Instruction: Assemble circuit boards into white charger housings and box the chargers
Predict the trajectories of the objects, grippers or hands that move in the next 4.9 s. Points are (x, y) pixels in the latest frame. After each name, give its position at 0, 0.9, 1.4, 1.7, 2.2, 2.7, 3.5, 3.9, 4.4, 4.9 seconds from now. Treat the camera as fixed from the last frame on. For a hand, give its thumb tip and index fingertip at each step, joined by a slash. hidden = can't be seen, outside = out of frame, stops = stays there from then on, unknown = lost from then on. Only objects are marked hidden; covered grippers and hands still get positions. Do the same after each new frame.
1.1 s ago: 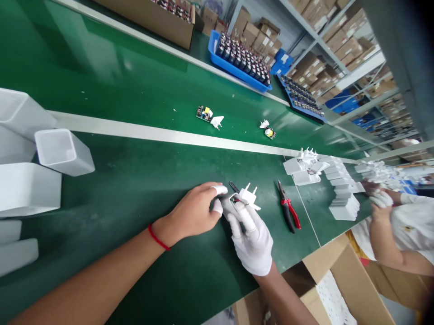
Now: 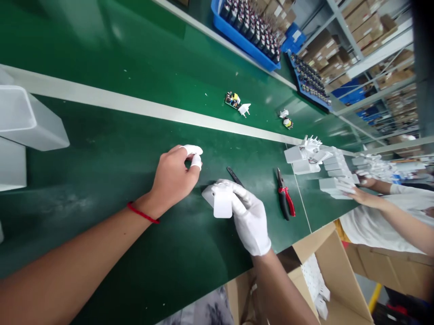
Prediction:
white charger with plug cap: (219, 198) (253, 192) (311, 181) (315, 176) hidden hidden (318, 181) stops
circuit board with white plug cap: (235, 102) (235, 102) (235, 102) (235, 102) (280, 96) (280, 100) (253, 232) (227, 247) (247, 232) (264, 225)
white charger housing: hidden hidden hidden hidden hidden hidden hidden hidden (98, 188) (213, 205)
left hand: (195, 159)/(201, 154) (196, 159)/(202, 154) (198, 157)/(200, 159) (199, 157)/(200, 157) (201, 154)/(201, 154) (196, 156)/(199, 154) (256, 261)/(250, 216) (34, 197)/(17, 178) (69, 185)/(73, 175) (222, 223)/(210, 180)
right hand: (225, 196)/(223, 184) (262, 186)/(249, 180) (319, 185)/(318, 177) (325, 175)/(328, 177) (276, 123)/(278, 108) (273, 121)/(277, 116) (265, 234)/(261, 200) (241, 230)/(237, 197) (262, 223)/(251, 194) (273, 232)/(283, 189)

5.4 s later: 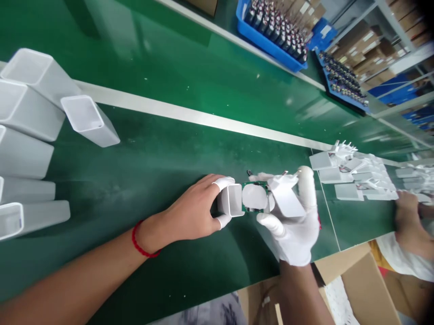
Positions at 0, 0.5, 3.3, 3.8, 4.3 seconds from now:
circuit board with white plug cap: (256, 198) (251, 196) hidden hidden (237, 199)
white charger housing: (231, 200) (233, 205) (227, 208) (227, 208) (230, 204)
left hand: (228, 213)/(236, 184) (233, 214)/(232, 190) (221, 216)/(235, 190) (221, 216)/(234, 192) (221, 212)/(229, 197)
right hand: (262, 218)/(307, 169) (269, 214)/(316, 177) unknown

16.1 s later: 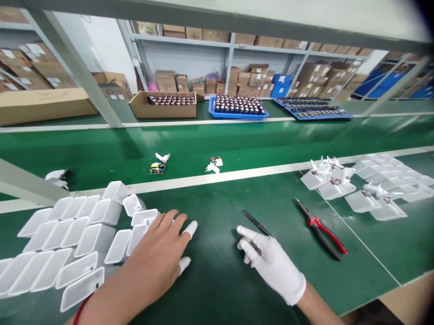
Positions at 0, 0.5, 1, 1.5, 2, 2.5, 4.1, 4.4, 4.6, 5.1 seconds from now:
white charger housing: (175, 237) (171, 235) (172, 234) (225, 237) (238, 236) (231, 235) (230, 235) (230, 234) (230, 234) (236, 234)
circuit board with white plug cap: (215, 164) (215, 164) (224, 153) (249, 197) (259, 223) (228, 224) (237, 231) (234, 229) stops
left hand: (166, 254)/(183, 244) (156, 253)/(170, 246) (165, 248)/(169, 252) (218, 255)/(223, 262) (244, 255)/(231, 212) (234, 248)/(229, 211) stops
right hand: (242, 242)/(233, 229) (228, 154)/(238, 154) (231, 159)/(236, 157) (274, 206)/(263, 187) (273, 238)/(300, 197) (239, 245)/(268, 210) (244, 255)/(245, 226) unknown

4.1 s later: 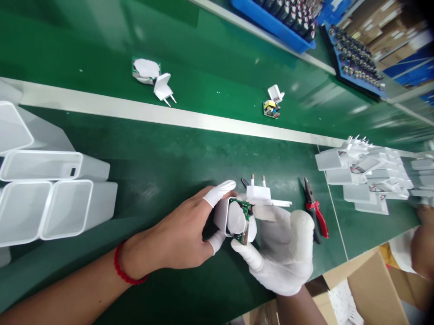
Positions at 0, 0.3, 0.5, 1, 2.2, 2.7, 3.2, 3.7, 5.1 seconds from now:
white charger housing: (224, 217) (224, 216) (224, 216) (232, 217) (224, 206) (227, 208) (238, 201) (321, 189) hidden
circuit board with white plug cap: (239, 218) (238, 218) (237, 218) (238, 217) (230, 200) (234, 202) (253, 190) hidden hidden
circuit board with white plug cap: (149, 72) (149, 72) (149, 72) (149, 72) (149, 72) (149, 72) (149, 72) (149, 72) (310, 103)
left hand: (221, 229)/(234, 184) (221, 229)/(234, 184) (221, 230)/(234, 184) (222, 227)/(235, 185) (197, 194)/(201, 172) (198, 195)/(202, 175) (199, 194)/(200, 174) (199, 189)/(202, 176) unknown

